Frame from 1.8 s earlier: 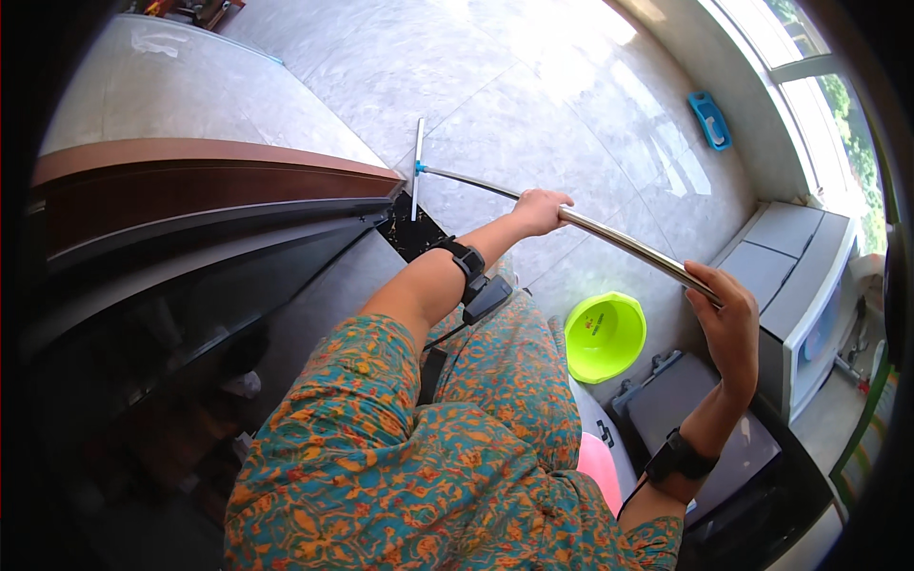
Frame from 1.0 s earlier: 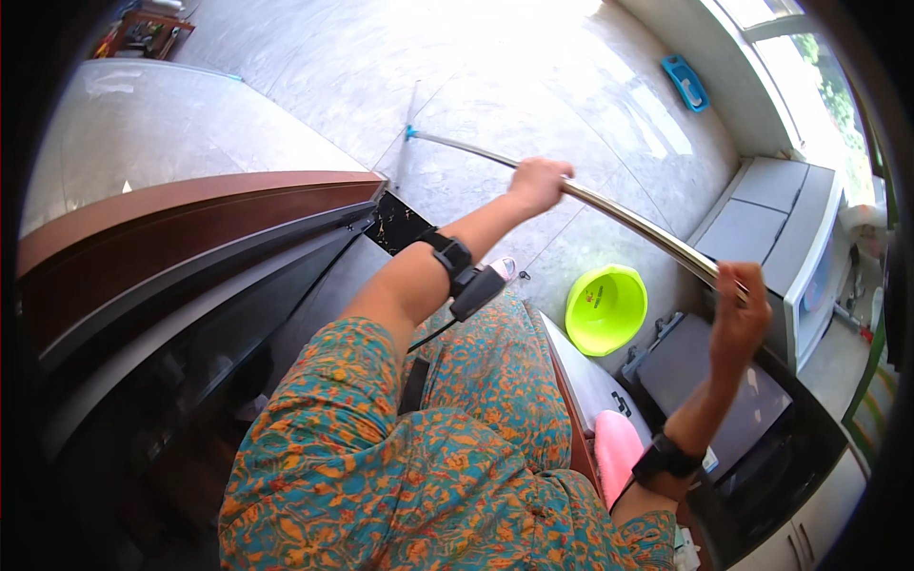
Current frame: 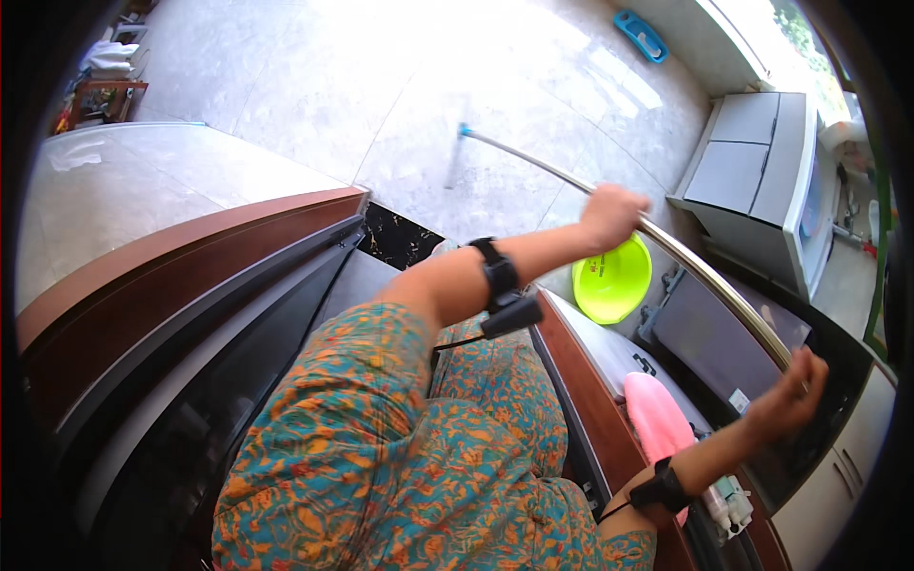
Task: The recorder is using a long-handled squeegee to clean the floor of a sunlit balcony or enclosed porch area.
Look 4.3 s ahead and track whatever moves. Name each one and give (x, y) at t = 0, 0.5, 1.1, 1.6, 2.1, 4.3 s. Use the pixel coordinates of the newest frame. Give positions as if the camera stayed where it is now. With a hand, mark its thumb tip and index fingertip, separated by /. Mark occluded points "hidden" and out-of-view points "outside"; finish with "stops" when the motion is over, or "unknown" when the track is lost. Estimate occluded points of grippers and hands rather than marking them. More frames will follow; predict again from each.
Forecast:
long-handled metal squeegee: (583, 186) (516, 172) (620, 197) (397, 87) (545, 55) (736, 117)
left hand: (633, 218)/(637, 214) (566, 192)/(562, 189) (641, 219)/(642, 206) (434, 104)/(409, 83) (591, 102)/(581, 81) (705, 123)/(700, 111)
right hand: (802, 351)/(794, 351) (710, 285)/(709, 296) (755, 381)/(752, 383) (524, 116)/(527, 108) (740, 122)/(735, 125) (764, 155)/(771, 160)

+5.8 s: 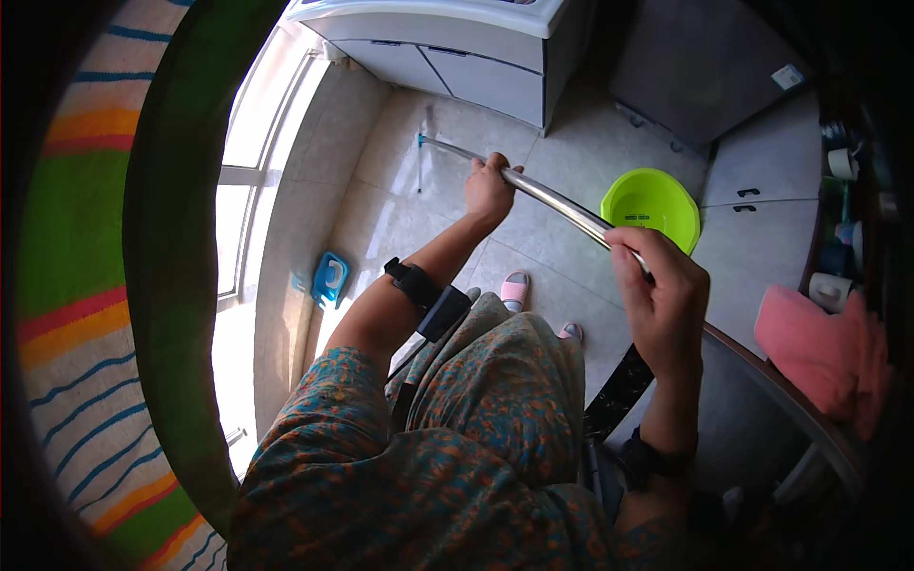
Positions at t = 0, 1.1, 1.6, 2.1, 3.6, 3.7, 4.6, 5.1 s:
long-handled metal squeegee: (493, 168) (655, 235) (651, 295) (711, 299) (743, 241) (736, 227) (760, 241) (721, 313)
left hand: (521, 169)/(504, 168) (652, 249)/(644, 226) (643, 285)/(631, 267) (692, 279)/(687, 253) (712, 232)/(704, 204) (706, 218)/(695, 190) (721, 228)/(709, 201) (689, 292)/(684, 277)
right hand: (622, 250)/(620, 239) (764, 376)/(763, 367) (774, 403)/(773, 397) (772, 439)/(777, 430) (834, 373)/(842, 356) (849, 370)/(856, 356) (872, 378)/(880, 369) (839, 423)/(842, 411)

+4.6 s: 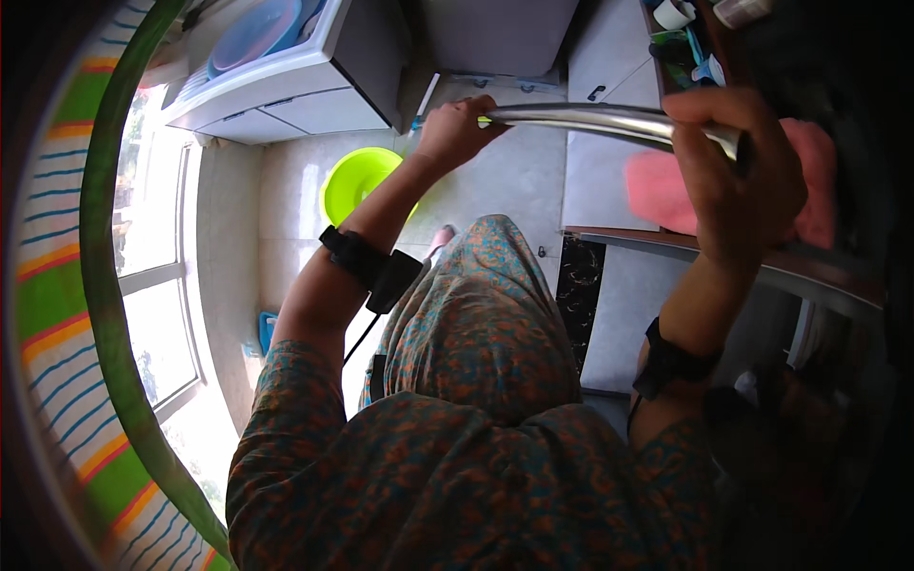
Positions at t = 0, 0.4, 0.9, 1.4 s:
long-handled metal squeegee: (493, 114) (507, 198) (481, 295) (599, 375)
left hand: (509, 131)/(491, 115) (514, 202)/(503, 192) (467, 281)/(460, 276) (588, 351)/(587, 341)
right hand: (678, 125)/(675, 104) (700, 218)/(695, 204) (636, 305)/(635, 302) (721, 467)/(725, 453)

